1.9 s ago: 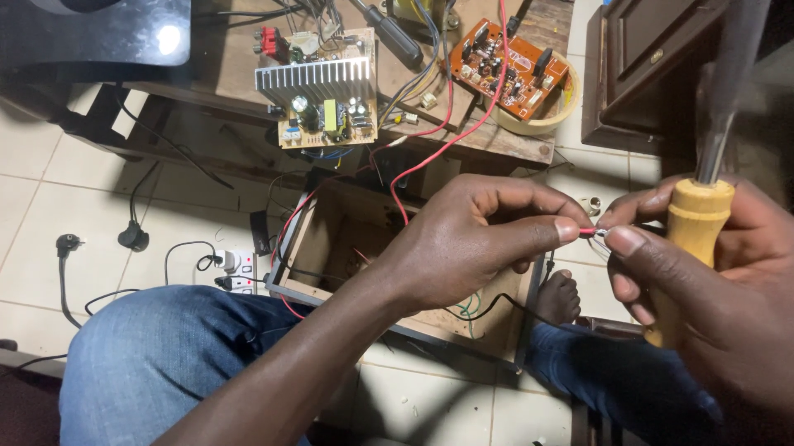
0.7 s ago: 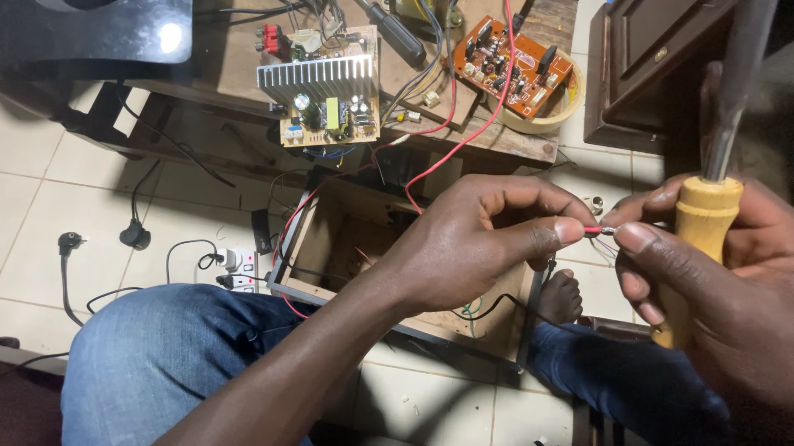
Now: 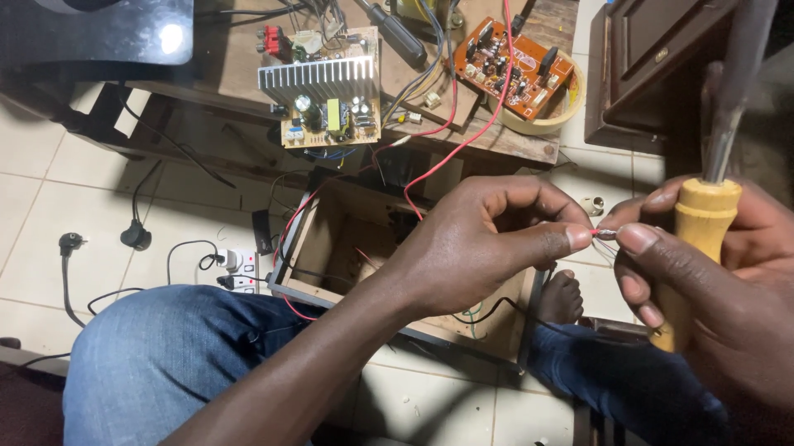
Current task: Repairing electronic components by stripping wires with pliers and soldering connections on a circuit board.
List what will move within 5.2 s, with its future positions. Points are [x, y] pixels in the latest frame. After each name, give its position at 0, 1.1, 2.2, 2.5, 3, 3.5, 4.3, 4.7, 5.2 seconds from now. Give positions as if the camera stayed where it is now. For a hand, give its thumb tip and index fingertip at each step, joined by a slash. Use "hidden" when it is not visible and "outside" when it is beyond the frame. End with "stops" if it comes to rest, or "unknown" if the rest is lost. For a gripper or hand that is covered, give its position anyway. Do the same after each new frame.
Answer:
soldering iron with yellow handle: [711, 187] [681, 197] [691, 188] [701, 184] [688, 187] [694, 185] [634, 246] [605, 251] [602, 248]
long red wire: [439, 162] [426, 165] [412, 158] [434, 164] [427, 165] [431, 171] [339, 112] [336, 109] [331, 100]
left hand: [588, 234]/[586, 239] [560, 227]/[563, 240] [577, 232]/[557, 243] [576, 225]/[568, 239] [580, 227]/[567, 242] [581, 232]/[578, 236] [472, 146]/[451, 155] [468, 151]/[450, 157] [462, 155]/[451, 154]
right hand: [632, 229]/[655, 208] [589, 240]/[631, 213] [603, 228]/[639, 208] [609, 225]/[644, 206] [599, 225]/[632, 209] [610, 216]/[645, 204] [624, 269]/[635, 316] [602, 264]/[621, 317] [596, 266]/[606, 280]

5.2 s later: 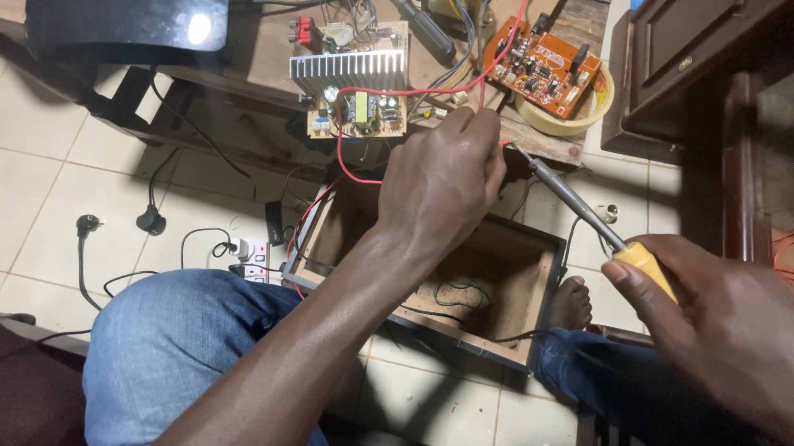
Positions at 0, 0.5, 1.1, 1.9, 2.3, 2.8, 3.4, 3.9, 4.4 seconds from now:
soldering iron with yellow handle: [625, 250] [632, 247] [631, 246] [631, 251] [633, 250] [627, 253] [614, 259] [650, 246] [731, 196]
long red wire: [362, 90] [360, 88] [359, 86] [355, 77] [359, 74] [359, 75] [361, 80] [363, 85] [432, 156]
left hand: [489, 150]/[478, 150] [486, 151]/[478, 147] [485, 149]/[478, 145] [478, 150]/[482, 144] [475, 146]/[480, 149] [477, 148]/[481, 148] [486, 145]/[482, 141] [490, 145]/[484, 148] [603, 220]/[597, 221]
right hand: [619, 268]/[627, 283] [620, 266]/[629, 277] [618, 266]/[628, 274] [618, 272]/[620, 275] [618, 271]/[627, 286] [615, 277]/[635, 297] [606, 291]/[627, 291] [630, 269]/[643, 257] [646, 219]/[663, 215]

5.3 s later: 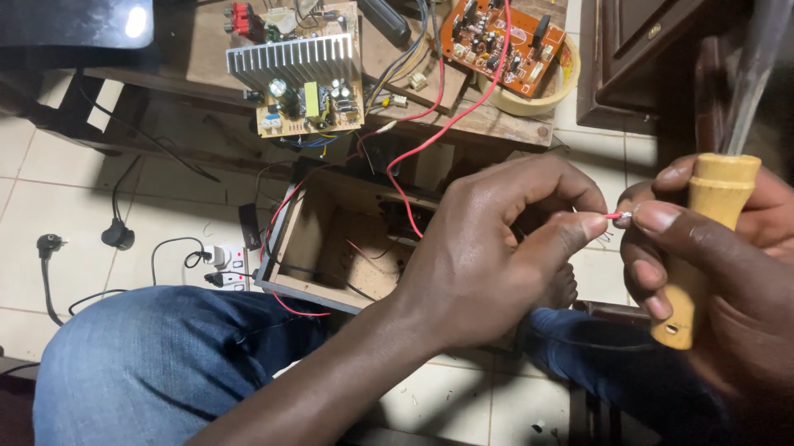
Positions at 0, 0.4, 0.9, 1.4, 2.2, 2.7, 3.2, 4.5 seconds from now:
soldering iron with yellow handle: [728, 161] [725, 158] [711, 160] [706, 159] [623, 225] [608, 230] [598, 232] [590, 245]
long red wire: [411, 152] [426, 162] [427, 170] [427, 171] [353, 128] stops
left hand: [596, 216]/[593, 225] [599, 219]/[596, 221] [591, 222]/[606, 207] [596, 223]/[592, 204] [454, 139]/[449, 149] [443, 133]/[440, 151] [445, 128]/[440, 146] [441, 131]/[446, 138]
right hand: [648, 212]/[664, 183] [649, 211]/[659, 184] [633, 199]/[648, 186] [634, 198]/[642, 184] [609, 259]/[616, 242] [603, 257]/[600, 267] [595, 257]/[589, 266] [583, 274]/[606, 307]

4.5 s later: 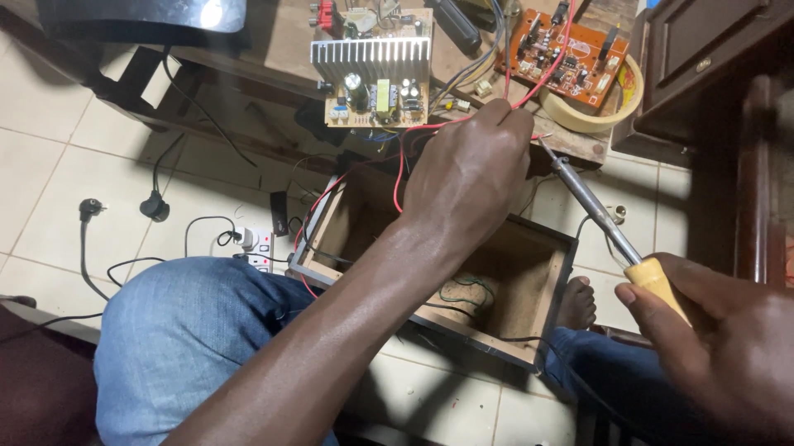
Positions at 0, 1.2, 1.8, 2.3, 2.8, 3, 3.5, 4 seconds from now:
soldering iron with yellow handle: [640, 265] [644, 259] [641, 254] [631, 251] [627, 253] [633, 252] [638, 256] [657, 271]
long red wire: [421, 128] [458, 128] [485, 103] [486, 101] [487, 97] [488, 95] stops
left hand: [505, 139]/[508, 147] [501, 154]/[496, 158] [508, 141]/[500, 158] [503, 137]/[493, 162] [503, 135]/[494, 169] [504, 134]/[495, 171] [504, 133]/[495, 167] [512, 134]/[492, 175]
right hand: [631, 292]/[651, 328] [637, 286]/[646, 303] [633, 277]/[639, 291] [627, 278]/[628, 280] [613, 279]/[640, 309] [621, 280]/[645, 306] [631, 284]/[657, 306] [653, 294]/[666, 316]

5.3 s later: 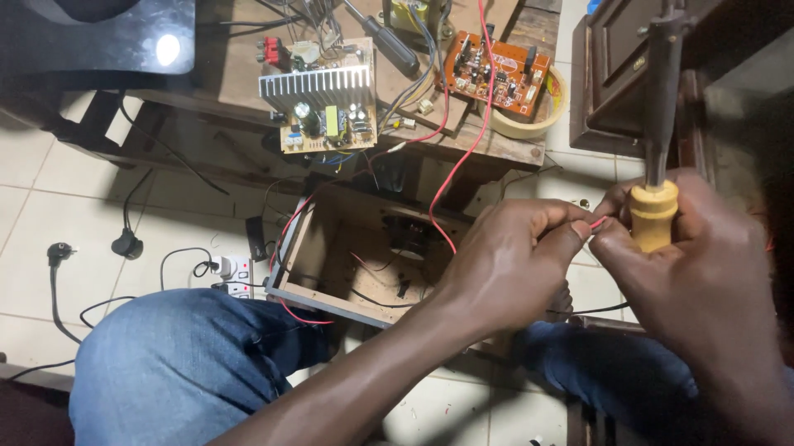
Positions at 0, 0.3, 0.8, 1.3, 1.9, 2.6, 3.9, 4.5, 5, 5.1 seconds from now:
soldering iron with yellow handle: [654, 190] outside [700, 179] [676, 180] [660, 176] [694, 175] [709, 165] [766, 163] [698, 180] [699, 179]
long red wire: [445, 183] [443, 169] [449, 171] [448, 182] [454, 180] [459, 176] [476, 168] [471, 157] [460, 160] [462, 167]
left hand: [588, 224]/[592, 251] [555, 201]/[572, 204] [569, 221]/[582, 227] [567, 219]/[572, 239] [564, 224]/[581, 236] [560, 208]/[569, 237] [596, 194]/[579, 235] [591, 209]/[613, 217] [594, 247]/[589, 247] [597, 249]/[588, 248]
right hand: [604, 223]/[622, 216] [727, 198]/[739, 187] [592, 215]/[648, 213] [591, 224]/[626, 212] [607, 207]/[614, 195] [581, 216]/[639, 212] [610, 206]/[618, 203] [667, 200]/[684, 198] [595, 214]/[610, 222] [594, 212]/[599, 225]

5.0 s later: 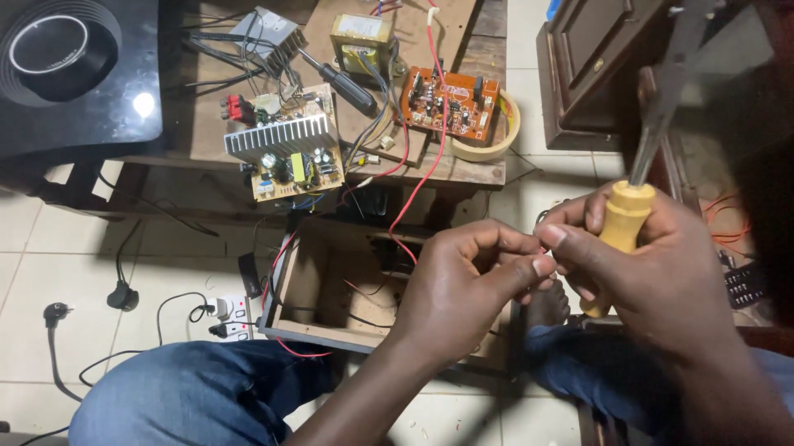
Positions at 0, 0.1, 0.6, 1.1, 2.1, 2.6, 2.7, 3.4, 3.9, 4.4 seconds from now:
soldering iron with yellow handle: [634, 188] [635, 188] [614, 198] [727, 150] [672, 169] [674, 172] [680, 168] [671, 177] [645, 181] [626, 185]
long red wire: [417, 191] [419, 197] [409, 191] [399, 192] [419, 207] [422, 205] [421, 210] [415, 216] [407, 198] [415, 194]
left hand: [549, 261]/[546, 260] [552, 263]/[546, 261] [529, 271]/[536, 278] [530, 274]/[529, 276] unknown
right hand: [547, 229]/[563, 234] [546, 227]/[553, 238] [557, 262]/[584, 239] [622, 164]/[678, 176] [576, 216]/[624, 214] [577, 217]/[624, 214] [578, 214]/[625, 211] [577, 224]/[623, 217] [557, 225]/[601, 219] [550, 230]/[584, 222]

